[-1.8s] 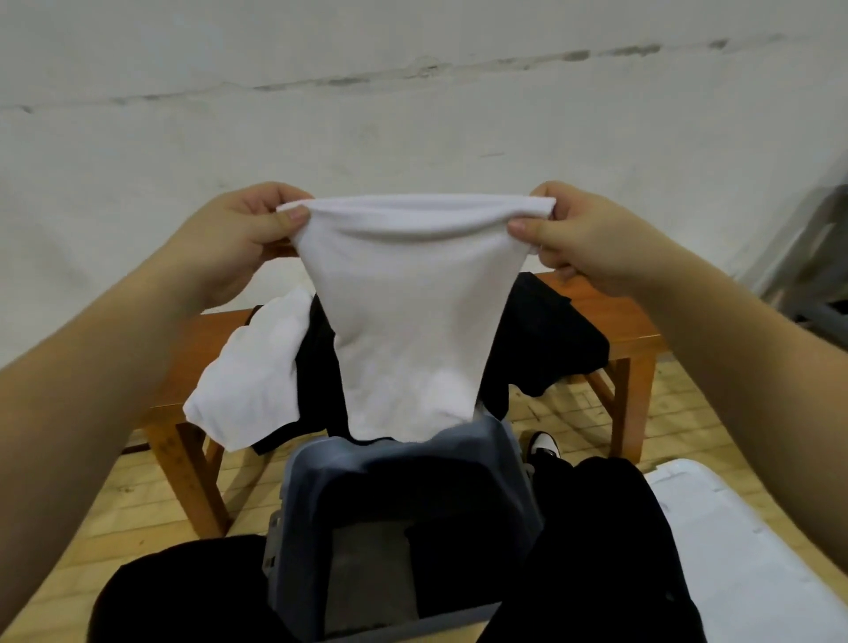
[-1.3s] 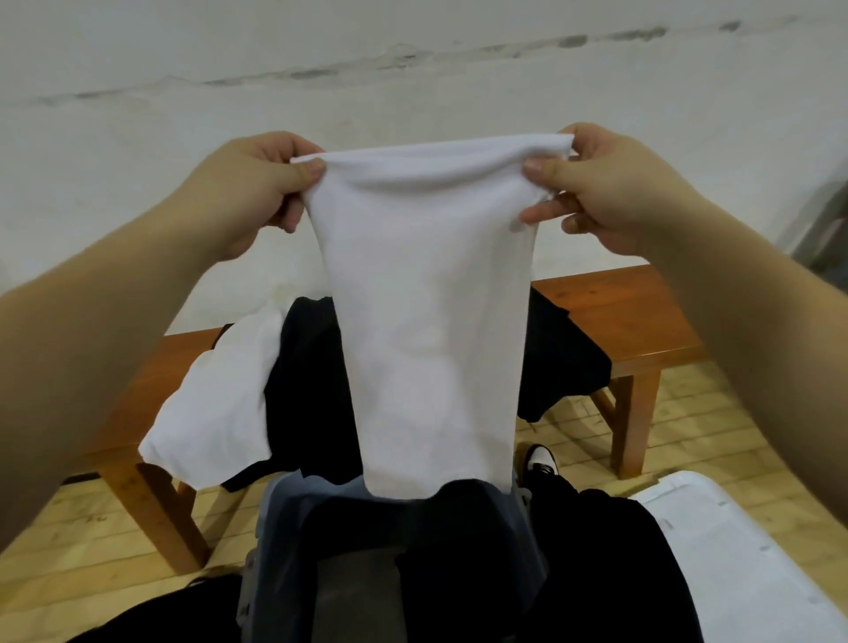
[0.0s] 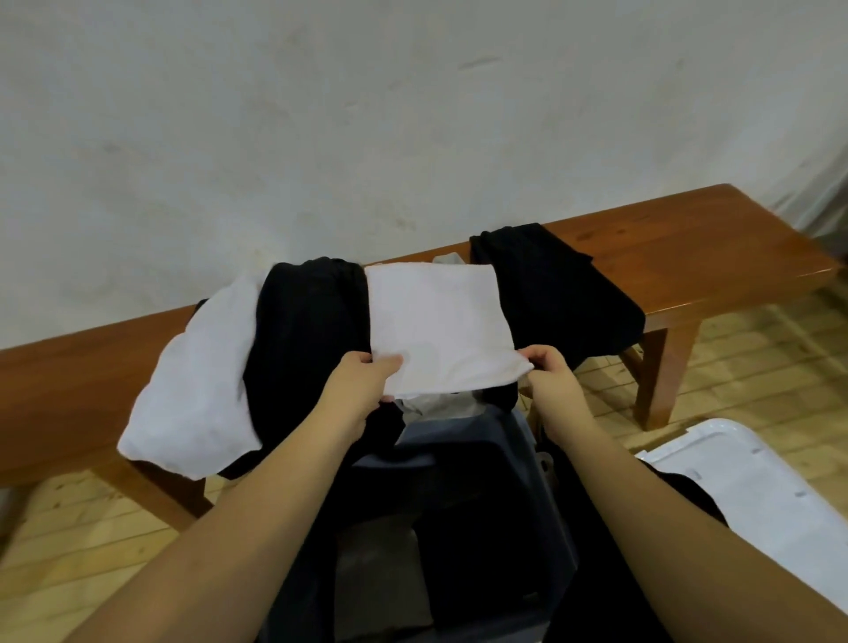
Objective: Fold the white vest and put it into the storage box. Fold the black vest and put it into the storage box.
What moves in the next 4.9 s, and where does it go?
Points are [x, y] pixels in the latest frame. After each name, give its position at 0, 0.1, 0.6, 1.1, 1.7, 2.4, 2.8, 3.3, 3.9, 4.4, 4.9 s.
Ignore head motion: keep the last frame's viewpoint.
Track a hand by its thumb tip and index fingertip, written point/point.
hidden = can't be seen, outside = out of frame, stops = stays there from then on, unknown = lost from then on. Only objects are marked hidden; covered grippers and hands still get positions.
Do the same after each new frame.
white vest: [441, 327] [441, 328] [456, 322] [502, 365] [454, 508] [455, 526] [463, 555] [454, 548] [464, 550] stops
black vest: [550, 298] [550, 298] [550, 298] [550, 298] [550, 298] [550, 298] [550, 298] [550, 298] [550, 298] [550, 298] [532, 313]
left hand: [400, 353]/[390, 361] [399, 351]/[398, 362] [435, 339]/[434, 327] [453, 338]/[462, 336] [391, 517]/[395, 517] [423, 568]/[418, 569] [425, 611]/[419, 613] [421, 556]/[420, 559] [473, 397]/[481, 387] [475, 356]/[490, 321] [477, 332]/[485, 325]
right hand: [522, 380]/[514, 359] [530, 381]/[519, 358] [510, 347]/[506, 361] [533, 375]/[507, 381] [503, 494]/[502, 493] [509, 529]/[511, 529] [518, 572]/[529, 575] [462, 534]/[469, 549] [542, 357]/[533, 335] [571, 354]/[547, 298] [591, 314]/[566, 301]

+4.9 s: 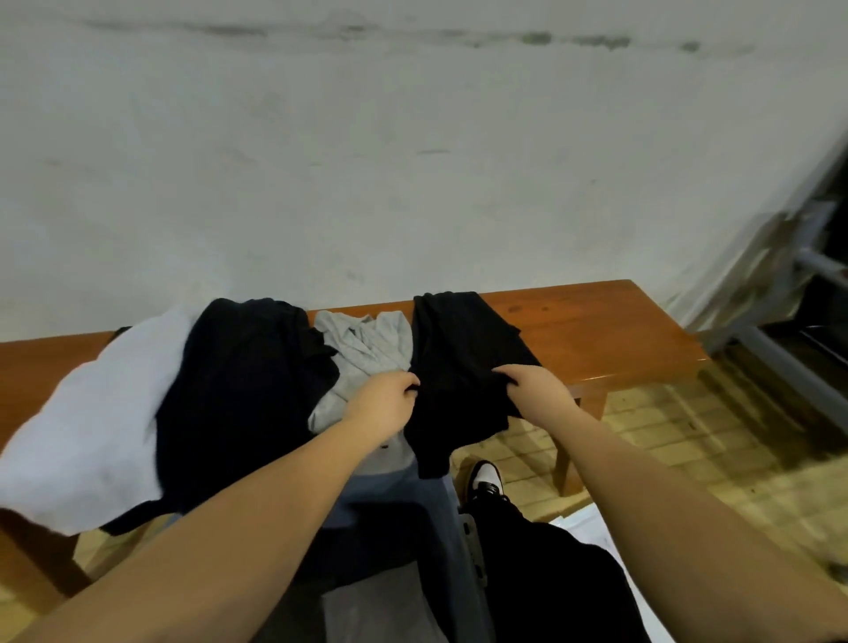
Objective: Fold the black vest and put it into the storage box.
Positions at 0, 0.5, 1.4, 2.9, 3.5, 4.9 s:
black vest: [464, 371] [447, 321] [287, 246] [284, 377] [248, 409] [275, 420]
left hand: [411, 385]/[419, 379] [381, 250]/[394, 258] outside [137, 161]/[103, 147] [212, 173]/[231, 198] [172, 442]/[152, 514]
right hand: [515, 377]/[495, 363] [512, 309]/[499, 286] [381, 59]/[341, 76] outside [315, 349]/[331, 311] [161, 114]/[156, 100]

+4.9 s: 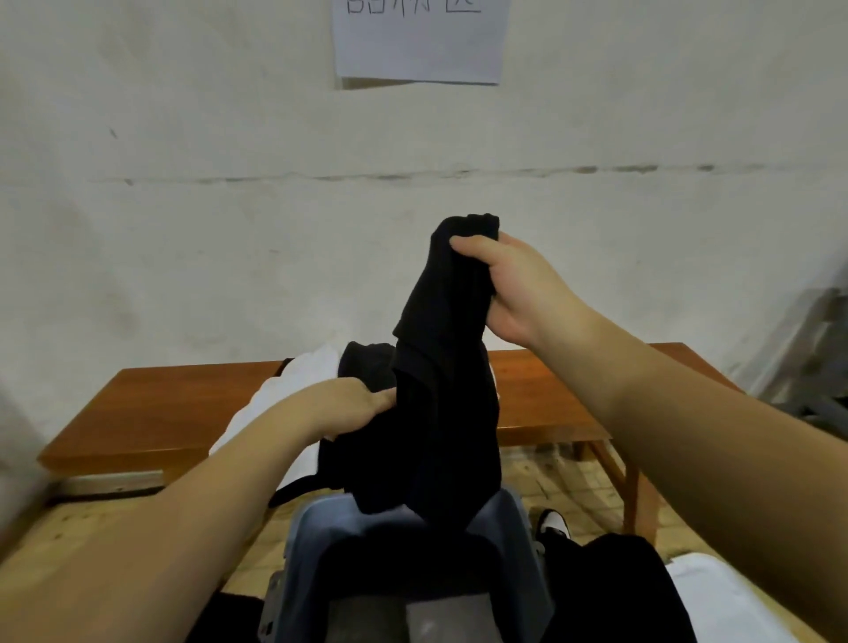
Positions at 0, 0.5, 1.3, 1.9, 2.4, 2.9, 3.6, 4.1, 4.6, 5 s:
black vest: [448, 378] [435, 394] [421, 451] [421, 427] [409, 438] [409, 450] [400, 459] [433, 453] [430, 421] [404, 433]
left hand: [396, 386]/[383, 424] [420, 357]/[420, 369] [390, 366]/[378, 354] [345, 295]/[348, 301] [350, 289]/[359, 287] [325, 283]/[334, 280] [323, 315]/[338, 316] [331, 328]/[329, 332] [381, 254]/[389, 253] [399, 276]/[408, 275]
right hand: [450, 242]/[442, 236] [423, 269]/[422, 243] [487, 305]/[470, 296] [500, 291]/[496, 299] [503, 296]/[485, 298] [500, 319]/[503, 319] [501, 323]/[489, 305] [518, 279]/[520, 282] [458, 250]/[455, 250] [426, 274]/[423, 262]

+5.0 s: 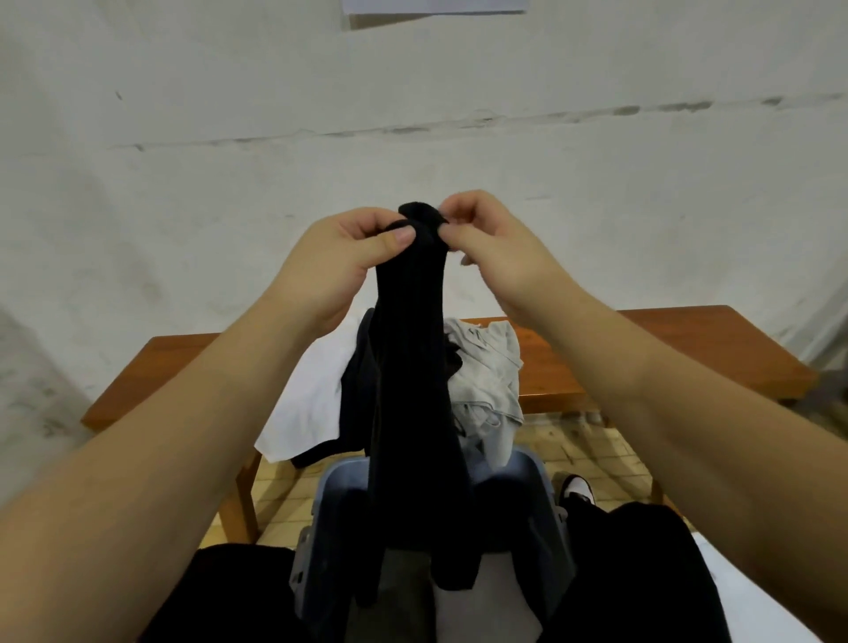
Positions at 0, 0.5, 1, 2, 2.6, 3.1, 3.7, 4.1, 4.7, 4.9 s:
black vest: [417, 404] [400, 403] [419, 422] [440, 454] [412, 468] [408, 415] [412, 404] [419, 406] [410, 351] [409, 340]
left hand: [409, 235]/[418, 234] [352, 236]/[371, 239] [312, 231]/[321, 231] [418, 450]/[409, 441] [342, 404]/[349, 398] [240, 331]/[252, 336] [228, 349]/[241, 337] [258, 354]/[270, 347] [220, 281]/[234, 265] [200, 241]/[207, 240]
right hand: [439, 232]/[436, 219] [442, 442]/[456, 442] [511, 371]/[501, 371] [464, 360]/[445, 350] [494, 369]/[483, 372] [567, 320]/[562, 324] [596, 304]/[587, 295] [596, 323]/[583, 306] [610, 271]/[592, 265] [610, 227]/[591, 224]

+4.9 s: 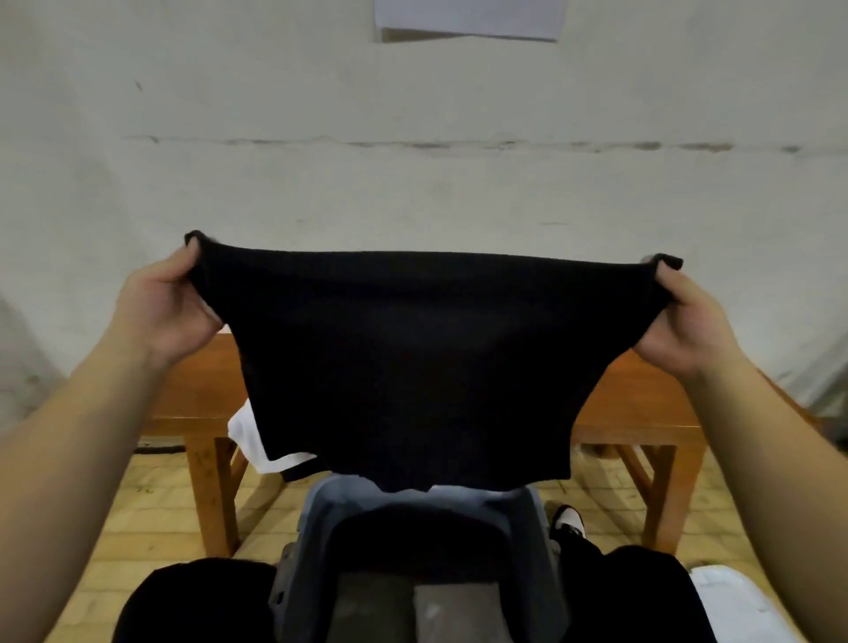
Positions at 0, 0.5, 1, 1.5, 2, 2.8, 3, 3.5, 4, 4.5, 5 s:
black vest: [424, 365] [435, 452] [432, 434] [428, 451] [440, 403] [453, 394] [452, 374] [504, 360] [504, 326] [495, 385] [491, 396]
left hand: [215, 245]/[222, 244] [392, 252]/[402, 267] [451, 291]/[464, 275] [428, 303]/[428, 306] [377, 380]/[368, 393] [374, 279]/[383, 287] [363, 260]/[380, 270] [408, 240]/[422, 254] [454, 233]/[457, 236] [441, 402]/[450, 395] [447, 403]/[425, 395]
right hand: [640, 266]/[620, 260] [497, 287]/[484, 274] [442, 313]/[452, 287] [437, 328]/[443, 314] [489, 287]/[503, 286] [551, 321]/[553, 318] [561, 309]/[566, 307] [609, 277]/[606, 291] [579, 258]/[574, 256] [564, 419]/[553, 410] [534, 424]/[532, 437]

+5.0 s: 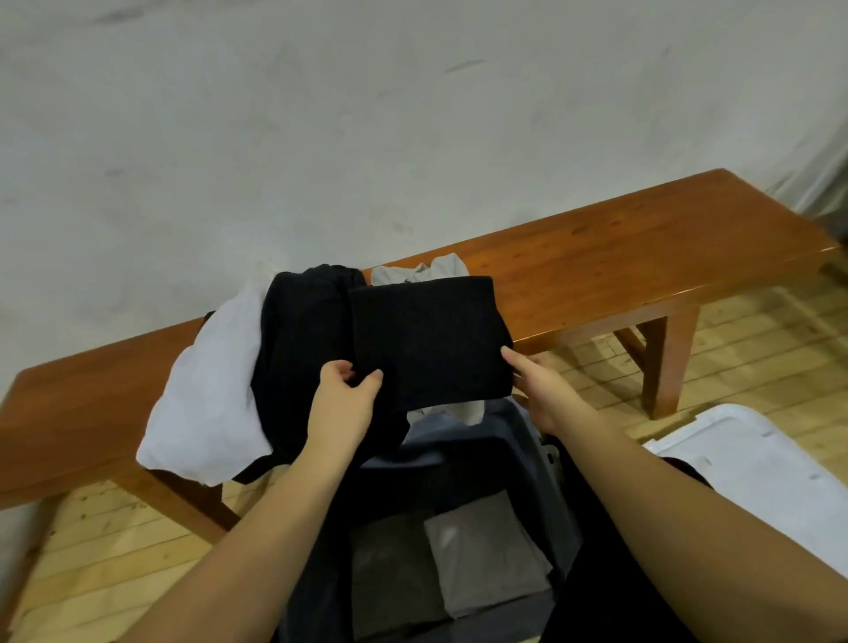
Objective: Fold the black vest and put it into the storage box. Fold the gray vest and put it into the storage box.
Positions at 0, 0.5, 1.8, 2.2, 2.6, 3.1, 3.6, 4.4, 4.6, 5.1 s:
black vest: [431, 341] [452, 347] [365, 527] [376, 559] [377, 557] [372, 580] [372, 580] [372, 580] [372, 580] hidden
gray vest: [424, 270] [424, 270] [424, 270] [424, 270] [424, 270] [424, 270] [424, 270] [437, 341] [439, 332] [455, 279]
left hand: [377, 367]/[351, 361] [398, 370]/[386, 371] [322, 546]/[319, 549] [337, 596]/[330, 581] [342, 603]/[341, 602] [392, 516]/[395, 528] [417, 382]/[409, 352] [396, 332]/[406, 340] [388, 266]/[397, 267] [393, 234]/[369, 214]
right hand: [496, 351]/[500, 362] [493, 366]/[489, 362] [428, 527]/[426, 523] [432, 596]/[432, 598] [450, 589]/[459, 591] [430, 515]/[434, 523] [454, 383]/[447, 343] [473, 331]/[456, 316] [473, 266]/[458, 265] [485, 197]/[476, 184]

